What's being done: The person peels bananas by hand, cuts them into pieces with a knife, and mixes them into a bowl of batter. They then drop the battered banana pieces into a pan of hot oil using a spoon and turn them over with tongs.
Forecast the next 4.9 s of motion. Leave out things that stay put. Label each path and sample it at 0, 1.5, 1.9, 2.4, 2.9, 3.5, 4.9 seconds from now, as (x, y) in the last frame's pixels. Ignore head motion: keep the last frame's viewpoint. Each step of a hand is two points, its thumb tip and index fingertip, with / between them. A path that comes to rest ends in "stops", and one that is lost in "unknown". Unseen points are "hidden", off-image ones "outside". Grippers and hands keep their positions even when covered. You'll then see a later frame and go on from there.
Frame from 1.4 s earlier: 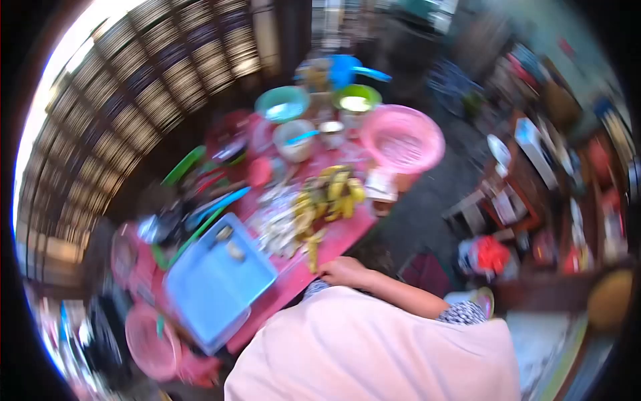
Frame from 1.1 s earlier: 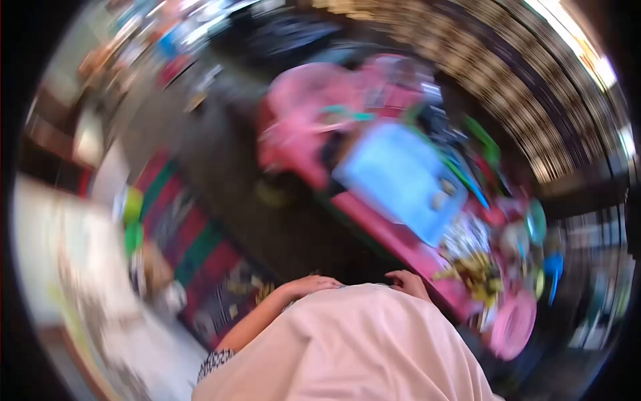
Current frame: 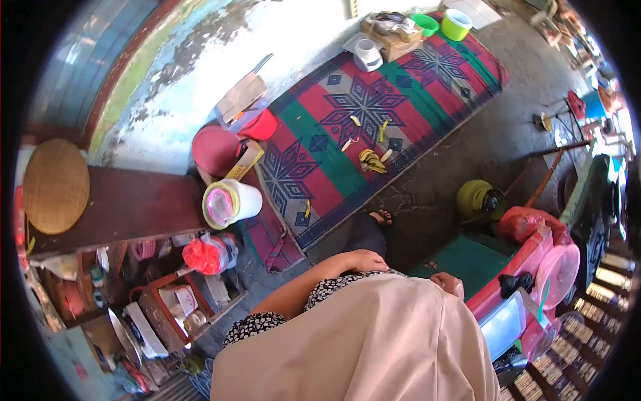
clear plastic container lid: (501, 329) (482, 361) (493, 331) stops
left hand: (386, 271)/(384, 270) (436, 237)/(436, 234) (448, 265)/(449, 262) (429, 366)/(429, 365) (415, 363)/(416, 358) (444, 349)/(436, 346) outside
right hand: (434, 280)/(434, 277) (449, 367)/(450, 362) (449, 353)/(446, 349) (409, 398)/(410, 397) outside outside outside

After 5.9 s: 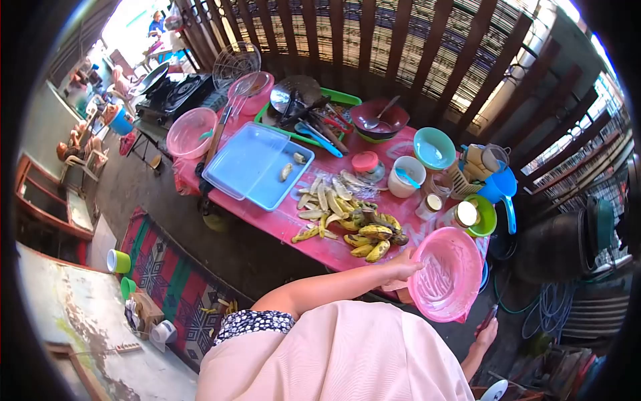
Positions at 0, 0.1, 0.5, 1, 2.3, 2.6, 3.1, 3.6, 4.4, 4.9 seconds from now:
kitchen knife with dark brown handle: (489, 319) (497, 307) (471, 237) (333, 168) (284, 161) (306, 166) (226, 121) (203, 112) (183, 130) (189, 138)
longer peeled banana piece: (285, 172) (285, 172) hidden hidden (278, 171) (260, 168) (230, 163) (167, 155) (189, 142) (188, 141)
left hand: (422, 262)/(417, 251) (406, 247)/(404, 242) (287, 176)/(286, 165) (286, 170)/(287, 164) (273, 183)/(279, 177) (289, 181)/(294, 178) (226, 166)/(234, 165) (166, 151)/(172, 150) (188, 137)/(194, 136) (187, 135)/(193, 134)
right hand: (495, 316)/(487, 316) (504, 311)/(494, 308) (473, 252)/(464, 243) (337, 177)/(333, 181) (280, 179)/(285, 178) (295, 190)/(302, 187) (224, 141)/(229, 136) (205, 123)/(209, 121) (189, 140)/(193, 139) (196, 149)/(199, 147)

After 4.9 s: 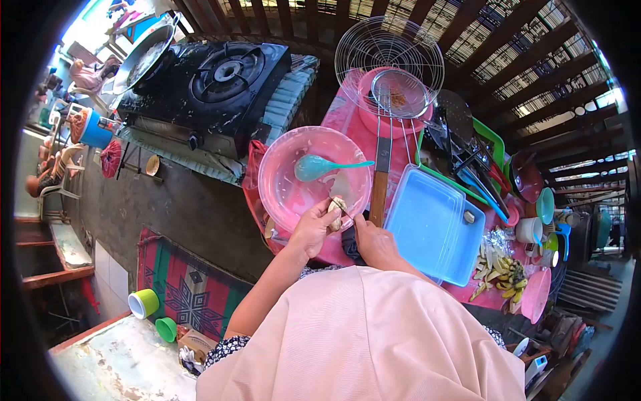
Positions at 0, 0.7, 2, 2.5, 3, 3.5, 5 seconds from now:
kitchen knife with dark brown handle: (350, 216) (348, 214) (349, 215) (346, 216) (349, 224) (372, 228) (473, 212)
longer peeled banana piece: (335, 214) (336, 206) (341, 200) (334, 199) (339, 204) (341, 204) hidden
left hand: (338, 207)/(341, 199) (337, 203)/(341, 191) (337, 200)/(337, 179) (331, 204)/(332, 178) (335, 208)/(334, 178) (354, 204)/(331, 170) (412, 229)/(409, 227)
right hand: (361, 230)/(361, 223) (357, 227)/(359, 220) (357, 227)/(359, 222) (352, 231)/(356, 224) (353, 236)/(356, 230) (376, 235)/(375, 212) (468, 225)/(472, 221)

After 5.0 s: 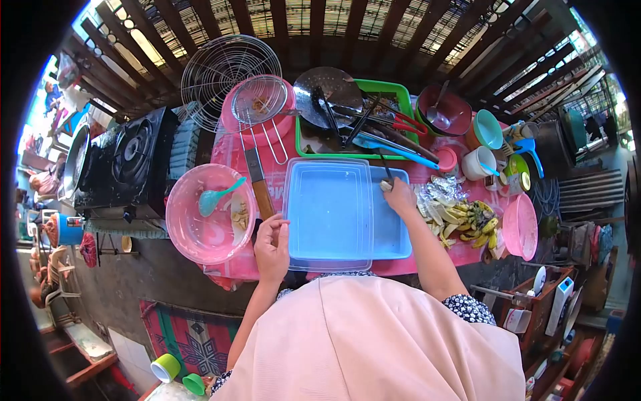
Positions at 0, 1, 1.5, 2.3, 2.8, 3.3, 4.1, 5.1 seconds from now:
kitchen knife with dark brown handle: (389, 174) (396, 211) (400, 209) (223, 228) (229, 236) (235, 230) (248, 235) hidden
shorter peeled banana piece: (386, 185) (380, 184) (391, 182) (203, 230) (201, 228) (210, 220) hidden hidden
left hand: (284, 226)/(286, 225) (301, 234)/(302, 231) (298, 233)/(300, 230) (202, 229)/(210, 218) (203, 226)/(208, 216) (221, 224)/(220, 211) (229, 216)/(205, 197) (213, 238)/(198, 225)
right hand: (387, 190)/(392, 184) (376, 189)/(391, 178) (382, 189)/(391, 182) (230, 236)/(234, 226) (238, 246)/(241, 238) (243, 245)/(244, 237) (261, 246)/(253, 224) (378, 210)/(387, 195)

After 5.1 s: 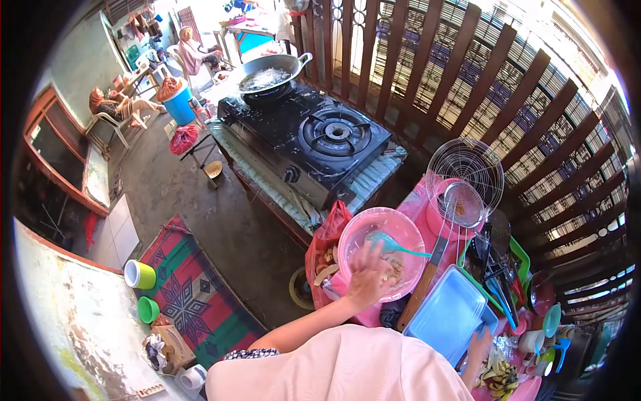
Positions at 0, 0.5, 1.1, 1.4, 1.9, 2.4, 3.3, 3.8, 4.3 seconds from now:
teal plastic spoon: (390, 245) (391, 245) (326, 281) (282, 281) (213, 284) (166, 233) (190, 160) (175, 163) (194, 139)
translucent pink batter bowl: (382, 255) (384, 257) (324, 324) (247, 329) (151, 305) (126, 234) (138, 148) (143, 130) (145, 125)
left hand: (392, 281)/(392, 263) (352, 271)/(344, 255) (296, 349)/(282, 343) (229, 349)/(212, 342) (148, 327)/(138, 323) (119, 259)/(111, 254) (127, 168)/(122, 163) (133, 143)/(129, 138) (135, 139)/(131, 134)
right hand: (476, 336)/(486, 329) (421, 291)/(421, 279) (367, 308)/(361, 299) (301, 305)/(298, 294) (202, 298)/(191, 291) (147, 224)/(141, 221) (168, 147)/(167, 144) (155, 141)/(152, 140) (169, 128)/(170, 126)

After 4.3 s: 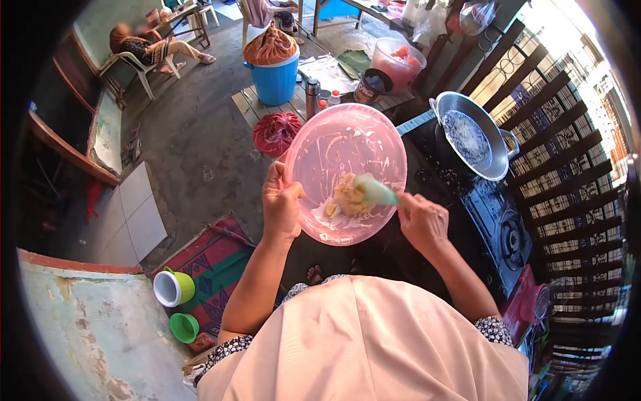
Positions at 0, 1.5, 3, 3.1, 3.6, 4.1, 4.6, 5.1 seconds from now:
teal plastic spoon: (379, 192) (361, 195) (364, 220) (373, 207) (382, 200) (367, 195) (386, 202) (375, 202)
translucent pink batter bowl: (346, 174) (344, 170) (360, 178) (361, 177) (359, 177) (375, 182) (369, 180) (362, 176)
left hand: (299, 189)/(290, 176) (300, 185)/(292, 169) (313, 192)/(307, 179) (313, 193)/(307, 179) (320, 194)/(311, 189) (323, 194)/(324, 178) (321, 192)/(315, 180) (319, 196)/(313, 193)
right hand: (403, 205)/(401, 198) (391, 206)/(387, 195) (398, 229)/(392, 223) (402, 218)/(398, 214) (404, 213)/(405, 209) (407, 207)/(395, 197) (417, 216)/(412, 207) (393, 225)/(395, 214)

